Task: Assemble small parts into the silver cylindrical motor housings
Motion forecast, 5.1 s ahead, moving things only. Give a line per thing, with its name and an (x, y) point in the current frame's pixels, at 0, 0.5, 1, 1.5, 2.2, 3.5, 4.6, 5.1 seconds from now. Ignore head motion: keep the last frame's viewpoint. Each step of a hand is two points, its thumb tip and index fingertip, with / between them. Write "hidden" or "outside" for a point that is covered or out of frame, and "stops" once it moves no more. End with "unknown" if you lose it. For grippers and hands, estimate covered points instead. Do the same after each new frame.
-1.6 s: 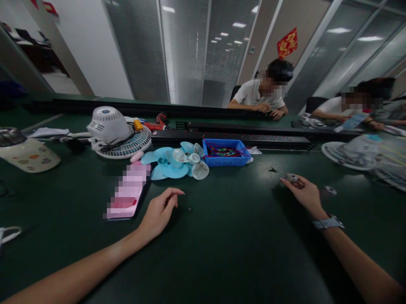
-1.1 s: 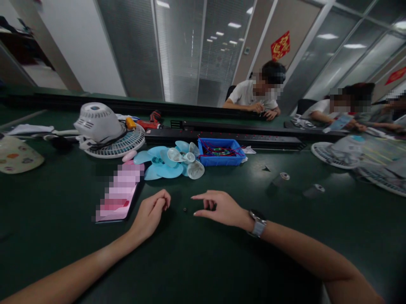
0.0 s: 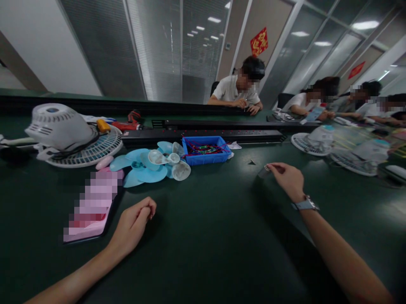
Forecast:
silver cylindrical motor housing: (263, 171) (265, 172) (182, 249) (184, 249) (223, 195) (274, 175) stops
small dark ring part: (267, 166) hidden hidden hidden (172, 214) (167, 215) hidden hidden
left hand: (150, 207)/(152, 218) (150, 208)/(152, 219) (166, 224)/(173, 216) (183, 243)/(189, 236) (164, 209)/(169, 199) (151, 208)/(156, 217) stops
right hand: (270, 165)/(271, 166) (262, 170)/(266, 167) (181, 275)/(177, 243) (178, 271)/(180, 243) (222, 199)/(221, 185) (169, 220)/(168, 212) (280, 168)/(279, 167) (268, 173)/(272, 168)

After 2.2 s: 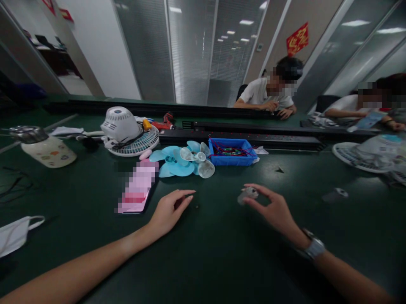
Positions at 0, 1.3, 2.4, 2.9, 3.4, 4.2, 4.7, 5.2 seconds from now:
silver cylindrical motor housing: (248, 196) (307, 185) (307, 185) (307, 184) (212, 225) (211, 224) (297, 178) (296, 178)
left hand: (190, 199)/(195, 192) (181, 197)/(183, 205) (181, 197)/(184, 204) (180, 197)/(183, 204) (197, 215)/(203, 207) (194, 206)/(198, 202) (188, 194)/(193, 190) (181, 193)/(187, 196)
right hand: (246, 200)/(245, 187) (194, 210)/(193, 204) (314, 179)/(313, 179) (299, 183)/(305, 179) (206, 242)/(203, 218) (207, 242)/(206, 219) (291, 174)/(297, 173) (211, 212)/(207, 196)

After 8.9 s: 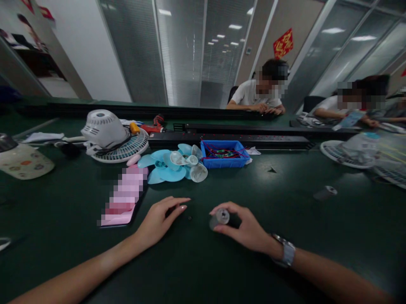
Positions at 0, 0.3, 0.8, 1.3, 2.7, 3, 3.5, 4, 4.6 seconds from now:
silver cylindrical motor housing: (219, 219) (284, 176) (288, 177) (288, 177) (287, 179) (271, 184) (203, 228) stops
small dark ring part: (190, 218) (190, 218) (190, 218) (197, 207) hidden hidden hidden hidden (188, 208)
left hand: (184, 208)/(190, 200) (172, 196)/(178, 192) (172, 198)/(179, 195) (172, 198)/(179, 196) (173, 199)/(179, 198) (173, 200)/(179, 198) (180, 207)/(185, 199) (203, 223)/(208, 223) (185, 208)/(189, 203)
right hand: (218, 229)/(216, 211) (277, 175)/(283, 171) (250, 186)/(254, 174) (203, 207)/(202, 204) (289, 175)/(293, 170) (265, 187)/(267, 177) (199, 247)/(195, 222) (199, 248)/(201, 227) (198, 249)/(199, 225)

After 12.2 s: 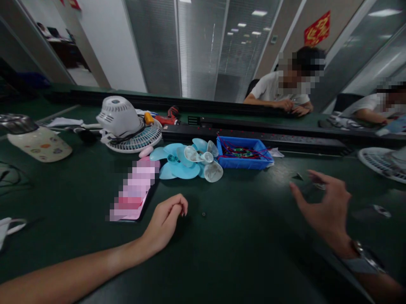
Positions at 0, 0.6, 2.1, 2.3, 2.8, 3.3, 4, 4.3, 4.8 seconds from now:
silver cylindrical motor housing: (315, 188) (315, 188) (299, 184) (227, 231) (218, 244) (231, 228) (318, 189) stops
small dark ring part: (204, 214) (201, 214) hidden hidden hidden (195, 212) (195, 212) (195, 212) hidden
left hand: (182, 204)/(185, 214) (183, 203)/(185, 216) (188, 204)/(194, 210) (201, 226)/(209, 213) (214, 234)/(221, 234) (193, 204)/(196, 190) (185, 194)/(189, 192) (184, 195)/(188, 194) (188, 197)/(190, 195)
right hand: (290, 187)/(302, 172) (207, 214)/(204, 209) (287, 189)/(292, 181) (223, 244)/(221, 221) (206, 269)/(208, 239) (225, 240)/(222, 217) (282, 191)/(295, 176) (193, 222)/(192, 211) (317, 180)/(314, 178)

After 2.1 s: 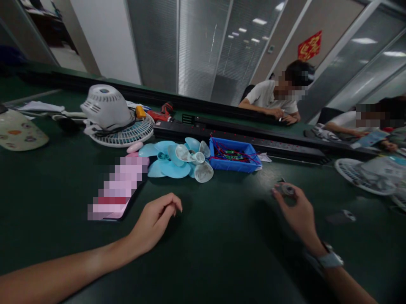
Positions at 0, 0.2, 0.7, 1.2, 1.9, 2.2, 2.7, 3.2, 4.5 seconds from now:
silver cylindrical motor housing: (283, 189) (213, 233) (202, 246) (217, 230) (299, 195) (299, 195) (299, 195) (299, 195) (280, 195)
left hand: (175, 204)/(181, 211) (188, 227)/(197, 214) (199, 235)/(207, 235) (181, 204)/(185, 190) (174, 194)/(178, 192) (172, 195)/(177, 193) (177, 197)/(179, 195) (175, 196)/(179, 194) (181, 205)/(186, 197)
right hand: (272, 193)/(277, 186) (208, 245)/(208, 222) (189, 270)/(194, 240) (210, 242)/(209, 219) (267, 195)/(280, 182) (180, 223)/(180, 211) (299, 186)/(297, 184) (306, 190)/(304, 187) (273, 198)/(281, 187)

